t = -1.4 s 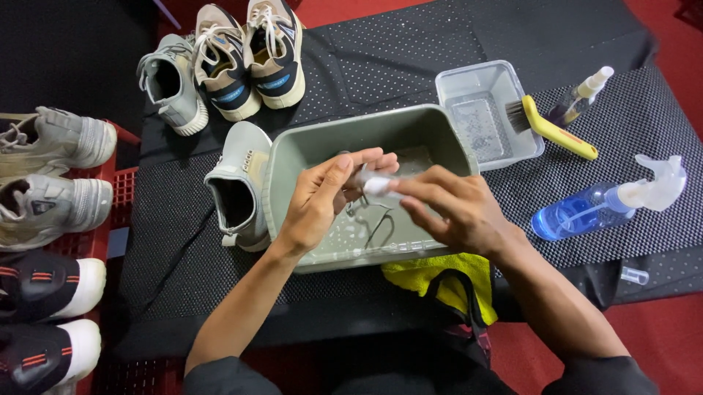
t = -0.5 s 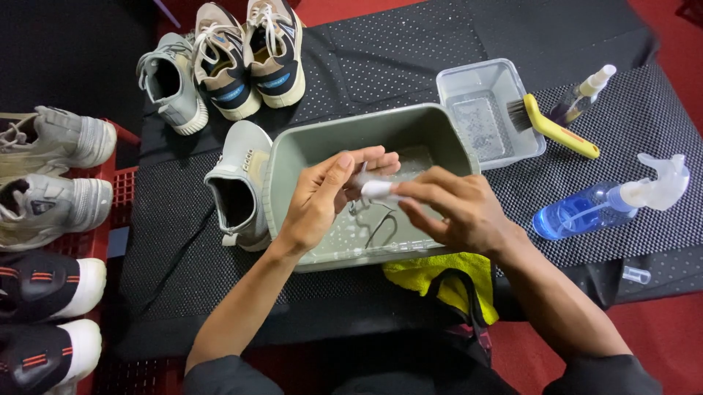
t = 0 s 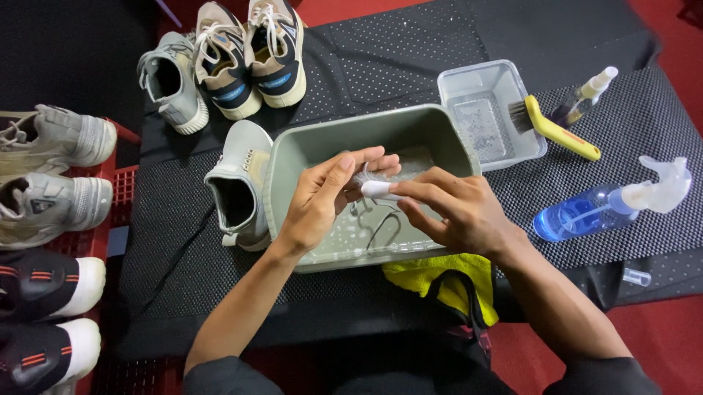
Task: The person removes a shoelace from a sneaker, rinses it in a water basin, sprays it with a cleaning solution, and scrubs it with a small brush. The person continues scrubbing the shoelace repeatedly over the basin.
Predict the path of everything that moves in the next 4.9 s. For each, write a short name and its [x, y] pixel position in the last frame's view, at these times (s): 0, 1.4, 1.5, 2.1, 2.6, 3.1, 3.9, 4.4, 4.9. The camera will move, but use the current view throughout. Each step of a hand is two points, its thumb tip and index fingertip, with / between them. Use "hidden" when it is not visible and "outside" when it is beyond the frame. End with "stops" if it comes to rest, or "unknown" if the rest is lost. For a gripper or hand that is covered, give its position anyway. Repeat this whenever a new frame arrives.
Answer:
small white brush: [380, 190] [375, 199] [383, 185] [382, 190] [373, 198] [381, 182] [376, 192] [390, 184] [371, 205]
gray shoelace: [367, 202] [362, 183] [365, 201] [366, 203] [363, 184] [366, 200] [364, 203] [366, 199] [362, 187]

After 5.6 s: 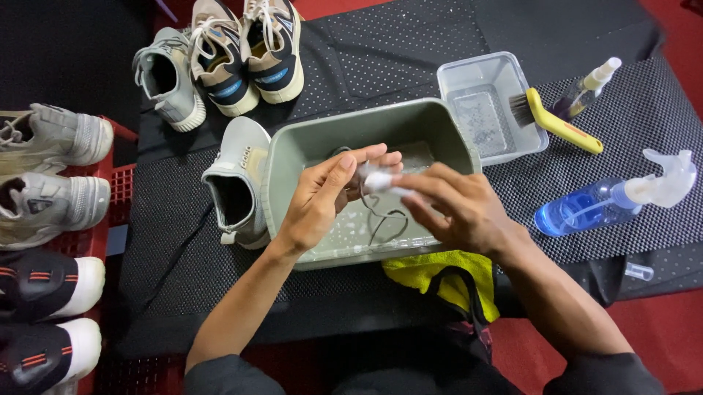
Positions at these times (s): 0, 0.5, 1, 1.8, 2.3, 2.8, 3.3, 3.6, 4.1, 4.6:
small white brush: [383, 183] [370, 201] [378, 184] [383, 183] [372, 195] [377, 183] [384, 181] [384, 182] [371, 200] [387, 179]
gray shoelace: [364, 197] [363, 182] [363, 200] [361, 200] [360, 206] [359, 202] [358, 201] [357, 202] [359, 211] [368, 199]
right hand: [405, 201]/[386, 182] [399, 206]/[376, 193] [405, 197]/[384, 181] [406, 199]/[387, 184] [399, 202]/[380, 189] [405, 197]/[387, 181] [404, 199]/[386, 180] [407, 201]/[386, 182] [399, 206]/[380, 195] [411, 198]/[395, 183]

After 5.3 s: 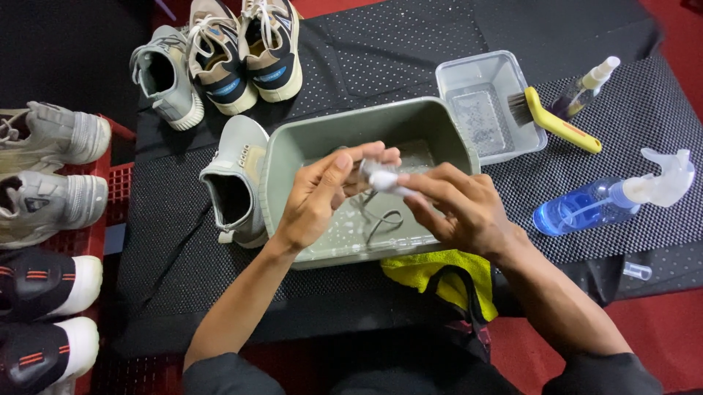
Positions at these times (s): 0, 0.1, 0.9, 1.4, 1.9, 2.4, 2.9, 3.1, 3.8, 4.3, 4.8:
small white brush: [388, 182] [373, 188] [377, 194] [374, 188] [386, 189] [373, 193] [383, 192] [371, 196] [369, 202] [382, 182] [372, 201]
gray shoelace: [366, 200] [362, 204] [357, 200] [363, 204] [366, 199] [370, 207] [361, 196] [369, 209] [361, 184] [385, 200] [360, 182]
right hand: [406, 199]/[391, 182] [399, 201]/[380, 188] [403, 202]/[385, 188] [402, 199]/[383, 184] [408, 199]/[392, 183] [402, 201]/[383, 189] [407, 203]/[390, 188] [399, 202]/[379, 190] [399, 204]/[379, 195] [407, 196]/[390, 181] [400, 207]/[381, 195]

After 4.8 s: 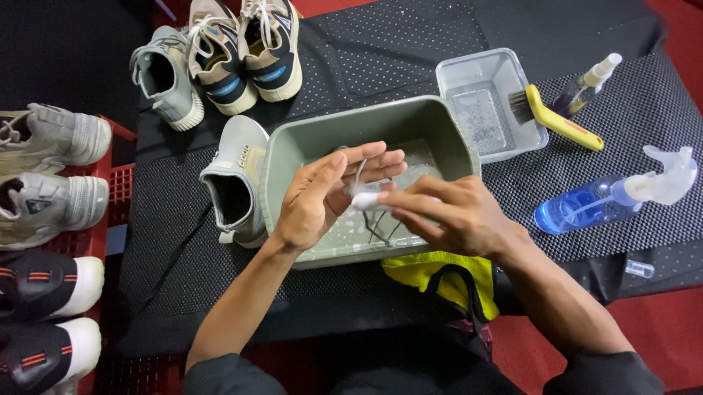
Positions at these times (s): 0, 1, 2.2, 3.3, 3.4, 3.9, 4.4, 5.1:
small white brush: [370, 201] [372, 195] [420, 196] [392, 188] [384, 178] [382, 192] [380, 179] [374, 188]
gray shoelace: [358, 182] [359, 206] [345, 189] [361, 198] [362, 202] [353, 198] [359, 203] [355, 203]
left hand: [341, 158]/[385, 146] [341, 161]/[385, 141] [338, 152]/[347, 117] [348, 174]/[382, 141] [350, 176]/[384, 142] [341, 168]/[374, 134] [350, 173]/[384, 142] [346, 171]/[382, 140]
right hand: [398, 207]/[379, 195] [402, 205]/[381, 190] [431, 209]/[424, 188] [412, 198]/[398, 183] [411, 194]/[395, 178] [408, 202]/[391, 187] [406, 192]/[389, 175] [403, 198]/[388, 183]

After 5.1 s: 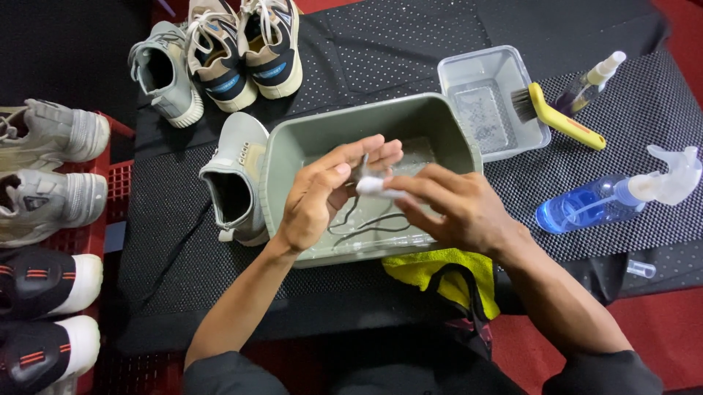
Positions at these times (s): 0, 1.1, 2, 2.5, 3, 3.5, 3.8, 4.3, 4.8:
small white brush: [375, 187] [386, 186] [369, 201] [376, 180] [380, 189] [370, 190] [371, 187] [385, 175] [365, 194]
gray shoelace: [356, 202] [356, 199] [357, 181] [358, 201] [359, 202] [364, 206] [364, 205] [363, 201] [368, 209]

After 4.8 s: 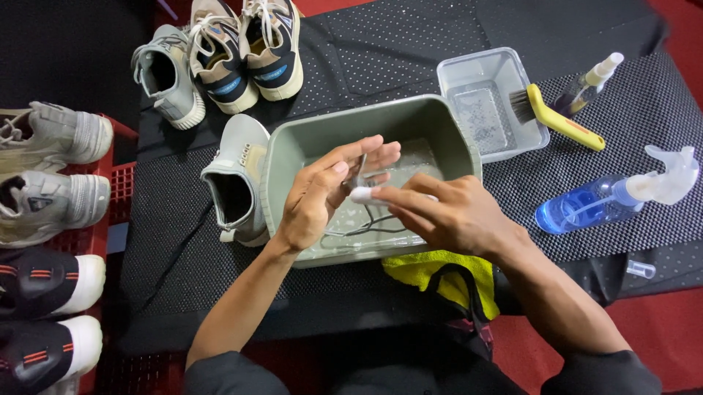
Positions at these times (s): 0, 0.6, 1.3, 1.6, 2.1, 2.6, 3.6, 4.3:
small white brush: [366, 195] [374, 183] [373, 185] [377, 183] [379, 189] [371, 188] [370, 190] [367, 199]
gray shoelace: [368, 210] [368, 204] [364, 205] [366, 205] [363, 202] [366, 204] [375, 206] [360, 182]
right hand: [400, 203]/[378, 190] [405, 197]/[383, 180] [403, 198]/[383, 181] [405, 195]/[388, 176] [405, 201]/[385, 186] [401, 199]/[382, 185] [400, 198]/[380, 186] [397, 205]/[373, 193]

